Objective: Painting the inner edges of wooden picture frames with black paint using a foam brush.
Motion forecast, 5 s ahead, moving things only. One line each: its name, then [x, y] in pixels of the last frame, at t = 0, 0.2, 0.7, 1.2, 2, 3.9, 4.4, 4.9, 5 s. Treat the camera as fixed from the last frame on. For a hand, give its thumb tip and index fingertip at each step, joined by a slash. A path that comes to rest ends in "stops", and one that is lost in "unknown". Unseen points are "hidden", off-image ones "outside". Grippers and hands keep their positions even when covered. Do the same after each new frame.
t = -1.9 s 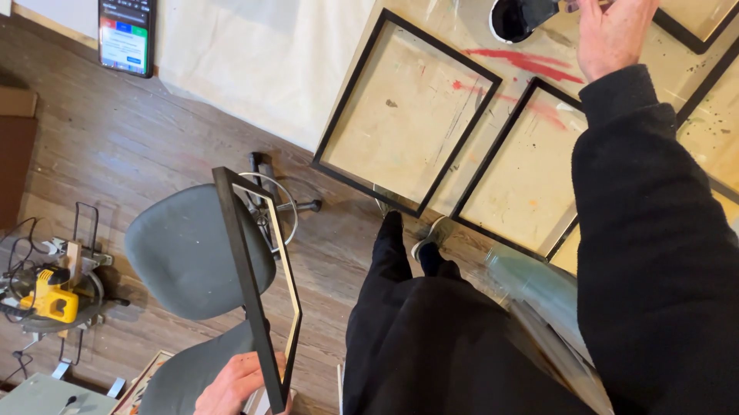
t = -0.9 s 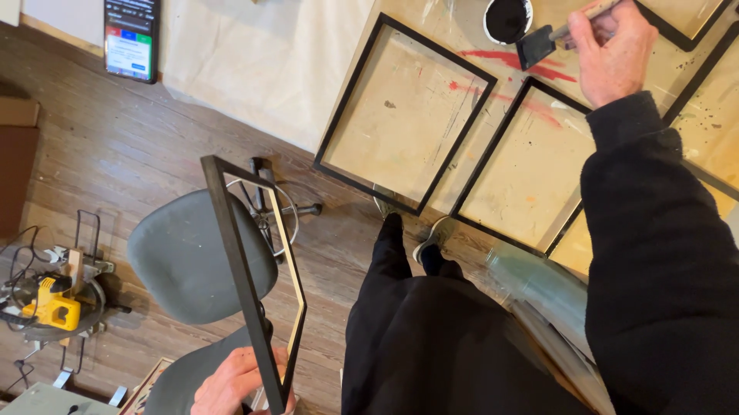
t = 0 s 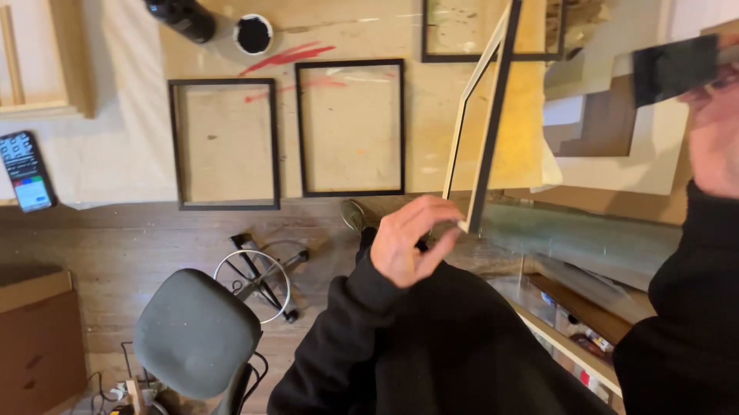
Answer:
black-edged wooden picture frame: [483, 115] [498, 119] [495, 128] [499, 133] [497, 131] [503, 133] stops
foam brush with wooden handle: [704, 62] [651, 108] [574, 155] [579, 152] [565, 164] hidden [572, 62] hidden hidden
left hand: [455, 232]/[457, 215] [466, 219]/[469, 206] [468, 218]/[470, 204] [470, 221]/[473, 205] [470, 220]/[473, 205] [471, 230]/[476, 214] stops
right hand: [734, 84]/[714, 98] [701, 90]/[684, 85] [559, 167]/[555, 152] [556, 172]/[548, 157] [559, 176]/[549, 163] unknown

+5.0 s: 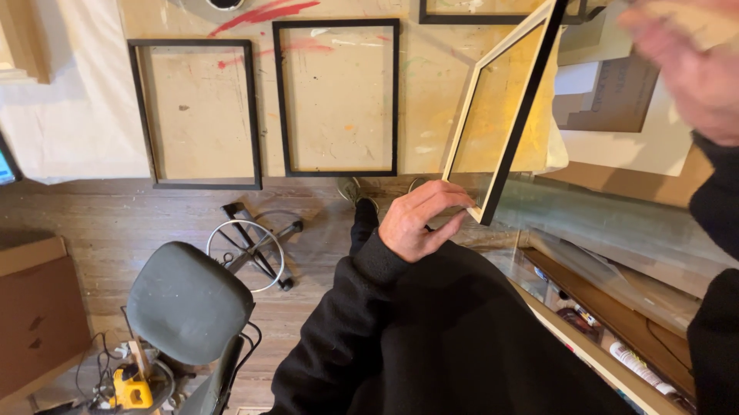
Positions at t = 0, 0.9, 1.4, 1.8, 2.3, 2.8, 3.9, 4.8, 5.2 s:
black-edged wooden picture frame: [503, 111] [512, 131] [486, 125] [482, 120] [489, 123] [481, 122] [479, 125] [473, 132] [474, 129]
foam brush with wooden handle: hidden hidden [590, 75] [573, 59] [568, 60] [558, 66] [530, 172] [514, 290] [516, 291]
left hand: [463, 216]/[469, 201] [503, 184]/[510, 166] [498, 59]/[499, 46] [497, 51]/[500, 39] [450, 216]/[454, 195] [457, 228]/[461, 216] [457, 224]/[459, 212] stops

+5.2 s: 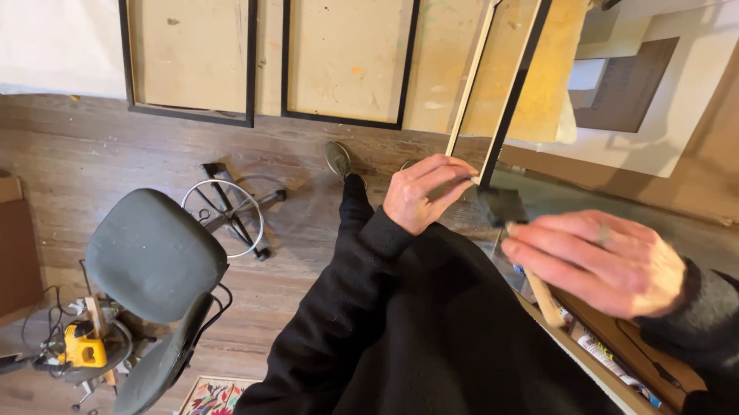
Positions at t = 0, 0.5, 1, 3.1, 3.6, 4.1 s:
black-edged wooden picture frame: [497, 81] [498, 85] [502, 80] [508, 69] [511, 68] [514, 68]
foam brush with wooden handle: [523, 254] [549, 205] [586, 92] hidden hidden hidden
right hand: [544, 244]/[518, 226] [559, 226]/[547, 196] [574, 114]/[573, 95] unknown

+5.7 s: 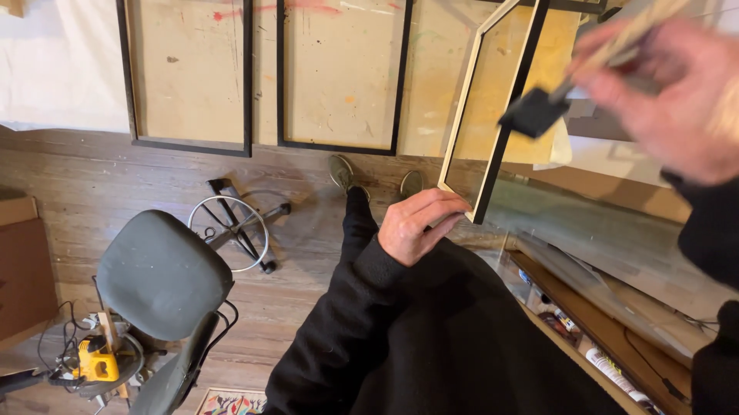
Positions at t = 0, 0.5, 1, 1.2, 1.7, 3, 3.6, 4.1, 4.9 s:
black-edged wooden picture frame: [492, 106] [500, 109] [186, 214] [113, 248] [91, 255] [56, 271] [128, 237] [127, 219] [126, 214]
foam brush with wooden handle: [587, 69] [512, 36] outside outside [193, 205] [15, 235] outside outside outside
left hand: [459, 218]/[465, 205] [467, 230]/[473, 216] [175, 373]/[126, 359] [93, 308]/[73, 297] [31, 254]/[22, 241] [174, 254]/[153, 255] [185, 268]/[162, 271] [179, 258]/[158, 261] [179, 257]/[156, 257]

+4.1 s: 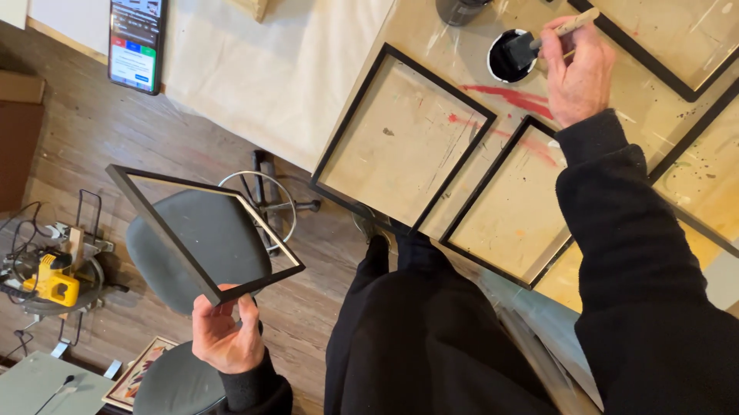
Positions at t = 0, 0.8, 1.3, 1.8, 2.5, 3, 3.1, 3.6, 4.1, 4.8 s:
black-edged wooden picture frame: [210, 231] [213, 228] [210, 241] [234, 258] [218, 282] [210, 286] [211, 288] [211, 299] [235, 308] [221, 320]
foam brush with wooden handle: [548, 37] [577, 62] [597, 59] [492, 154] [224, 351] [249, 341] [231, 349] [188, 313] [189, 219] [205, 267]
left hand: [246, 293]/[228, 292] [250, 294]/[231, 291] [254, 306]/[234, 302] [290, 338]/[268, 330] [284, 377]/[260, 375] [282, 379]/[257, 378] [281, 378]/[256, 376] [277, 393]/[253, 392] [290, 406]/[269, 408] outside
right hand: [556, 32]/[558, 32] [584, 56]/[583, 59] [616, 51]/[609, 58] [507, 160]/[489, 158] [211, 373]/[230, 347] [241, 361]/[253, 345] [217, 366]/[230, 344] [165, 328]/[192, 297] [170, 201]/[197, 194] [216, 270]/[174, 270]

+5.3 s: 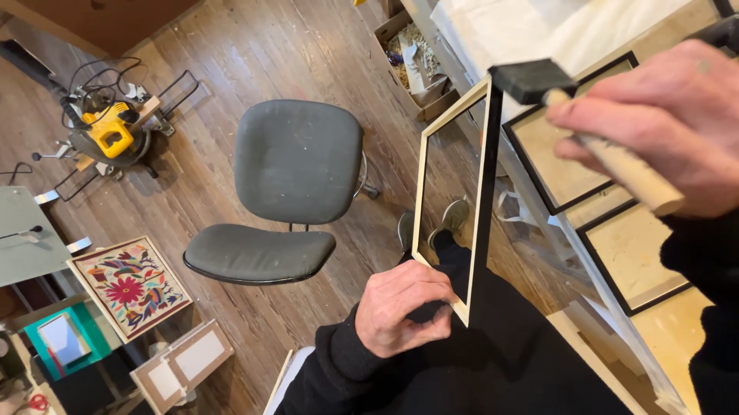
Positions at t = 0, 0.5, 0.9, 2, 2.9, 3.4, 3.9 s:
black-edged wooden picture frame: [457, 196] [463, 183] [455, 158] [439, 160] [451, 152] [453, 144] [440, 169]
foam brush with wooden handle: [580, 127] [565, 154] [567, 302] [521, 168] [530, 163] [529, 164] [590, 166]
left hand: [446, 307]/[449, 293] [453, 300]/[455, 284] [462, 278]/[459, 260] [427, 118]/[423, 105] [427, 113]/[422, 98] [462, 183]/[451, 153] [448, 206]/[446, 172]
right hand: [564, 151]/[562, 114] [546, 167]/[549, 138] [554, 330]/[536, 294] [469, 222]/[514, 171] [480, 214]/[521, 165] [474, 214]/[525, 161] [631, 145]/[616, 144]

